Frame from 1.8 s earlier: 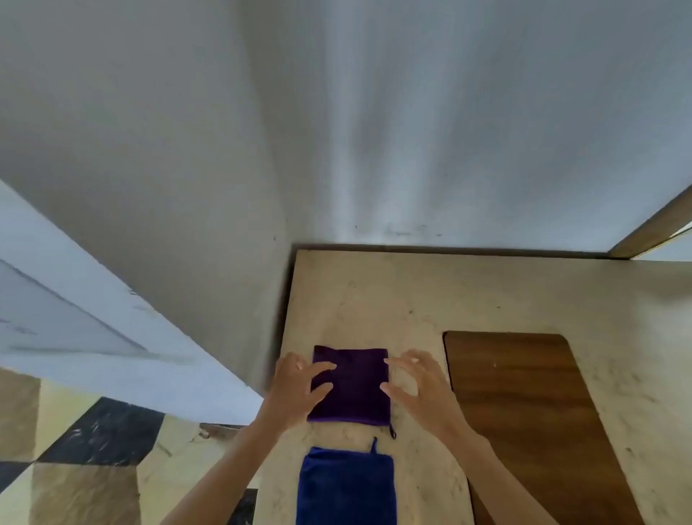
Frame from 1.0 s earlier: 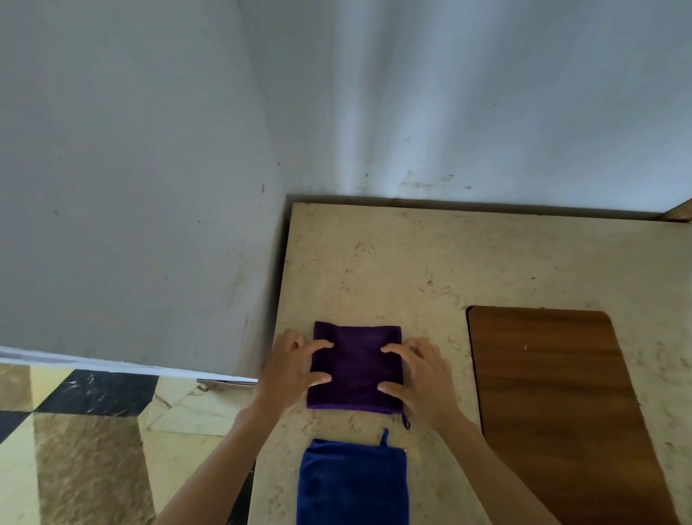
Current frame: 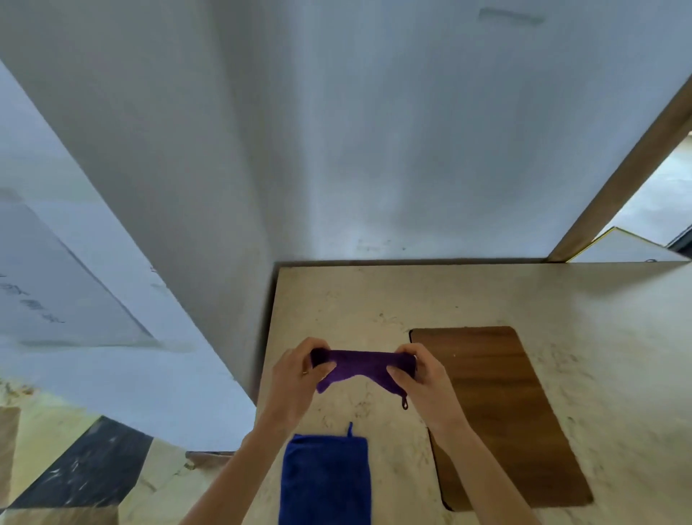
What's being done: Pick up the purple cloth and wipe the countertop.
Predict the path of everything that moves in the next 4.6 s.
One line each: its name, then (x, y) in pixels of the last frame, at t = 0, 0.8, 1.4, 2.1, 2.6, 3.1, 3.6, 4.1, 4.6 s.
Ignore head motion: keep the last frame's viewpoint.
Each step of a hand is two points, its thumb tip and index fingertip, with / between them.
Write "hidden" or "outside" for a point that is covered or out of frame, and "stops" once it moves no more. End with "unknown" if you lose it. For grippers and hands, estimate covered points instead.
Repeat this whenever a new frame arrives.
purple cloth: (362, 367) outside outside outside outside (648, 354) (636, 343) outside (611, 303)
left hand: (330, 366)/(332, 358) outside outside outside (620, 413)/(588, 393) (609, 417)/(583, 391) (606, 416)/(581, 390) (610, 415)/(583, 389) (604, 416)/(581, 389)
right hand: (391, 374)/(392, 360) outside outside outside outside (627, 356)/(615, 333) (618, 347)/(604, 325) (691, 348)/(678, 329) (590, 302)/(581, 287)

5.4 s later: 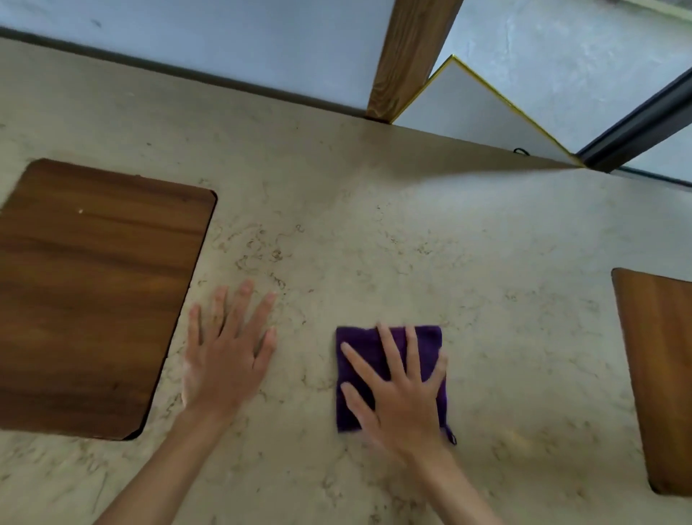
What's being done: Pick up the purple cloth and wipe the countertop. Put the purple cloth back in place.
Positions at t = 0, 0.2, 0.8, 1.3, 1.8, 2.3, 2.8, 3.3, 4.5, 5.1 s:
purple cloth: (390, 379) (391, 225) (453, 399) (455, 269) (402, 295) (393, 371) (393, 371) (404, 357) hidden hidden
left hand: (266, 330)/(264, 292) (268, 332)/(265, 293) (266, 333)/(262, 294) (270, 335)/(267, 296) (269, 330)/(265, 292) (319, 344)/(318, 323) (366, 369)/(365, 349) (360, 344)/(366, 342) unknown
right hand: (345, 387)/(347, 344) (355, 221)/(359, 194) (413, 406)/(418, 364) (420, 261)/(426, 231) (364, 296)/(366, 264) (424, 373)/(423, 351) (422, 380)/(423, 352) (441, 357)/(438, 346) unknown

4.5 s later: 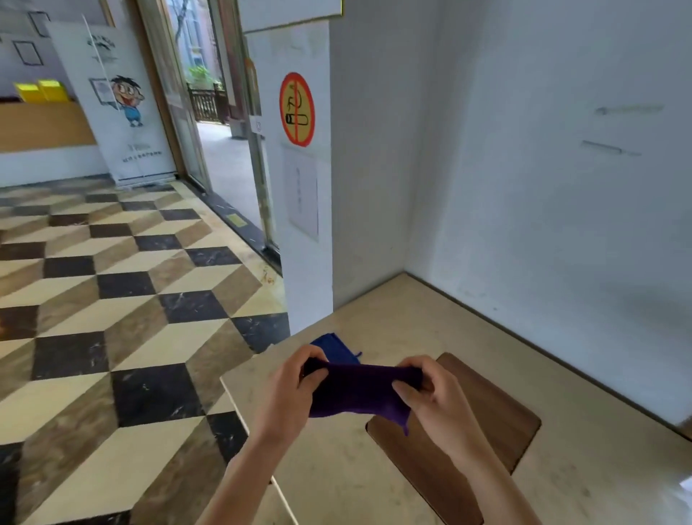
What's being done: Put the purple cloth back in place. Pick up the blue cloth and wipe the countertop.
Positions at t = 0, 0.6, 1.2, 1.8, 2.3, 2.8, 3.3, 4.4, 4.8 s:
purple cloth: (360, 390) (313, 326) (348, 309) (377, 318) (378, 331) stops
blue cloth: (335, 350) (335, 350) (335, 350) (335, 350) (335, 350) (335, 350) (335, 350) (344, 298) (369, 317)
left hand: (319, 371)/(333, 368) (287, 308)/(292, 304) (334, 293)/(337, 289) (360, 313)/(374, 301) (356, 327)/(372, 312) (319, 349)/(329, 346) (312, 355)/(323, 349) (335, 282)/(339, 280) (371, 293)/(372, 292)
right hand: (398, 385)/(395, 374) (339, 324)/(339, 315) (368, 311)/(368, 302) (383, 326)/(393, 309) (382, 337)/(398, 327) (336, 355)/(344, 352) (329, 368)/(339, 366) (355, 301)/(356, 294) (388, 324)/(384, 313)

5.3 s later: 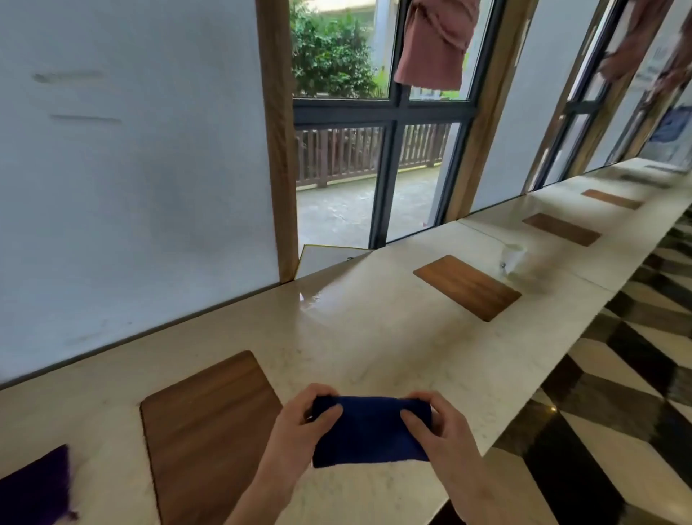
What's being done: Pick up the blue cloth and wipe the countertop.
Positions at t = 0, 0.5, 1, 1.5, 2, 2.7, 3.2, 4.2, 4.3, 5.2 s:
blue cloth: (370, 430) (404, 377) (377, 359) (372, 386) (375, 387) (302, 294) (391, 372) (335, 290) (356, 310) (350, 272)
left hand: (336, 408)/(344, 405) (382, 361)/(388, 356) (366, 362)/(359, 343) (371, 395)/(346, 372) (318, 365)/(304, 358) (315, 377)/(303, 365) (314, 375)/(302, 362) (309, 382)/(297, 368) (311, 379)/(298, 368) (318, 363)/(309, 350)
right hand: (402, 411)/(401, 402) (428, 360)/(426, 348) (397, 350)/(384, 330) (394, 374)/(378, 354) (359, 390)/(348, 381) (287, 297)/(280, 292) (374, 386)/(360, 371) (323, 295)/(314, 288) (343, 317)/(333, 308) (339, 276)/(330, 272)

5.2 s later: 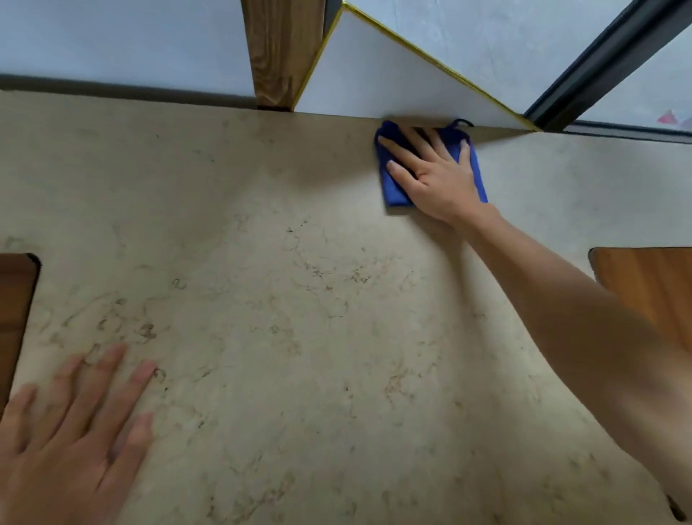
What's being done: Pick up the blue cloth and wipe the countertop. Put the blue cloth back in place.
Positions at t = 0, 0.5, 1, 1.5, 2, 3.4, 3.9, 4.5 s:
blue cloth: (430, 166) (494, 518) (369, 330) (362, 423) (359, 419) hidden hidden hidden
left hand: (144, 413)/(162, 351) (135, 409)/(142, 358) (137, 421)/(136, 361) (135, 432)/(134, 366) (326, 441)/(319, 392) unknown
right hand: (395, 161)/(386, 136) outside/(425, 465) (315, 335)/(308, 292) (296, 431)/(290, 378) (396, 432)/(395, 392) unknown

